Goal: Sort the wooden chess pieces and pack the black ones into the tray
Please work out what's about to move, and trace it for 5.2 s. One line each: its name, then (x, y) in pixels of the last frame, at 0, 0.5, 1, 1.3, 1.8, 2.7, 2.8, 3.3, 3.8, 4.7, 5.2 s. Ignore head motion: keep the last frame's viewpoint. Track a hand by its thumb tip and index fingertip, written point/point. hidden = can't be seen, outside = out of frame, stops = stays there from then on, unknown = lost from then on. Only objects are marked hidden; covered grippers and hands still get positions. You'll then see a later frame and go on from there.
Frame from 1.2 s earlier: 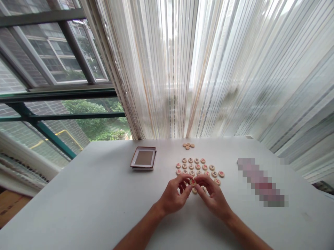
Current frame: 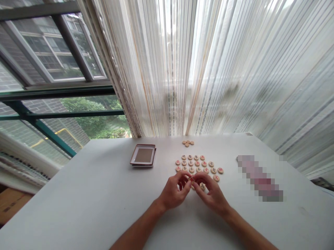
round wooden chess piece: (191, 179) (188, 184) (171, 166) (181, 173) (190, 181) (193, 181) (192, 181) (191, 180) stops
left hand: (192, 183)/(192, 178) (190, 182)/(188, 182) (171, 162)/(173, 160) (182, 173)/(180, 169) (189, 179)/(187, 179) (195, 187)/(193, 181) (193, 185)/(193, 179) (193, 186)/(192, 179) (192, 181)/(189, 180) (192, 184)/(188, 181) (190, 184)/(188, 179)

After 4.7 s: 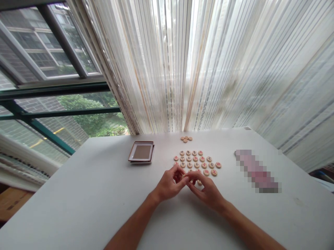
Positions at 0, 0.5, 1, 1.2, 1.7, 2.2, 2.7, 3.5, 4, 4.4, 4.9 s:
round wooden chess piece: (186, 176) (187, 177) (185, 178) (184, 177) (175, 171) (175, 179) stops
left hand: (189, 179)/(185, 176) (187, 179)/(186, 174) (188, 180)/(184, 177) (186, 177)/(183, 176) (177, 171)/(176, 170) (178, 180)/(178, 177) (178, 181)/(178, 179) (177, 184)/(177, 180) (176, 184)/(177, 179) (177, 181)/(175, 176) (177, 187)/(174, 179)
right hand: (189, 182)/(186, 177) (189, 181)/(186, 176) (188, 183)/(184, 178) (188, 182)/(185, 178) (192, 179)/(188, 175) (192, 178)/(189, 176) (193, 177)/(190, 172) (194, 175)/(191, 171) (202, 166)/(199, 163) (197, 141)/(195, 140) (190, 138)/(190, 136)

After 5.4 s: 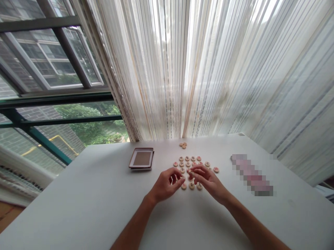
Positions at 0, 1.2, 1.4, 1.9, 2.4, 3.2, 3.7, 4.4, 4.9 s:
round wooden chess piece: (190, 173) (190, 177) (190, 177) (190, 178) (189, 180) (191, 185) stops
left hand: (184, 179)/(182, 178) (189, 180)/(190, 177) (190, 181)/(191, 175) (190, 182)/(189, 176) (187, 179)/(188, 180) (192, 196)/(194, 187) (192, 189)/(191, 182) (190, 182)/(189, 183) (190, 181)/(189, 182)
right hand: (194, 174)/(192, 171) (192, 184)/(190, 177) (193, 183)/(191, 175) (192, 184)/(191, 178) (190, 186)/(189, 182) (192, 186)/(196, 187) (194, 186)/(194, 183) (192, 189)/(192, 187) (190, 189)/(191, 185)

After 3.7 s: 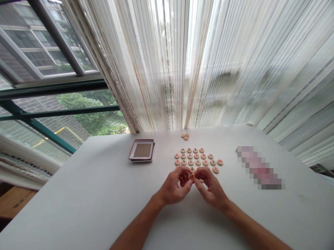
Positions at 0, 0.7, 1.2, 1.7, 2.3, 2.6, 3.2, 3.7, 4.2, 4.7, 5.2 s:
round wooden chess piece: (192, 177) (191, 178) (191, 178) (190, 176) (191, 175) (178, 151) (178, 147) (177, 150) stops
left hand: (193, 183)/(192, 175) (191, 176)/(191, 176) (191, 175)/(190, 175) (192, 178)/(190, 174) (191, 175)/(190, 171) (179, 152)/(176, 150) (181, 148)/(179, 147) (180, 149)/(178, 149) (179, 149)/(178, 149) (178, 149)/(177, 149) (185, 138)/(187, 134)
right hand: (195, 180)/(195, 176) (193, 183)/(193, 180) (191, 182)/(192, 179) (192, 182)/(191, 176) (192, 179)/(190, 173) (198, 163)/(195, 159) (210, 153)/(207, 152) (211, 152)/(209, 151) (211, 152)/(209, 151) (213, 151)/(211, 150) (217, 149)/(214, 148)

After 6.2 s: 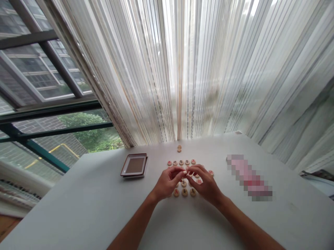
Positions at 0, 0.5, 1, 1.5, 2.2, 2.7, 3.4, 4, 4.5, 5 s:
round wooden chess piece: (185, 172) (179, 180) (186, 175) (188, 174) (181, 182) (182, 179) (185, 177) (184, 176) (181, 188) (163, 171)
shallow square box tray: (134, 165) (134, 165) (135, 164) (140, 154) (136, 156) (138, 154) (142, 152) stops
left hand: (185, 173)/(187, 172) (179, 176)/(181, 179) (145, 176)/(146, 166) (149, 161)/(151, 153) (181, 183)/(183, 178) (147, 167)/(145, 160) (144, 161)/(147, 158) (176, 173)/(177, 168) (183, 188)/(180, 187) (163, 172)/(164, 166)
right hand: (189, 176)/(187, 171) (183, 186)/(179, 179) (188, 179)/(184, 173) (189, 178)/(186, 170) (183, 185)/(181, 179) (185, 183)/(182, 176) (186, 181)/(184, 174) (186, 181)/(185, 172) (181, 193)/(180, 188) (189, 179)/(185, 176)

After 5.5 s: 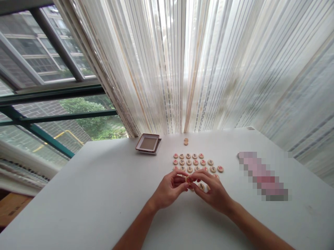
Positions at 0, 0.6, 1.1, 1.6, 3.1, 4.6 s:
round wooden chess piece: (188, 180) (189, 186) (176, 186) (159, 169) (169, 161) hidden
left hand: (190, 184)/(189, 177) (189, 186)/(186, 181) (178, 188)/(176, 185) (159, 170)/(158, 166) (171, 161)/(172, 161) (189, 143)/(188, 144)
right hand: (194, 184)/(190, 179) (190, 189)/(187, 185) (187, 201)/(184, 193) (186, 206)/(184, 203) (198, 181)/(195, 180) (208, 164)/(205, 165)

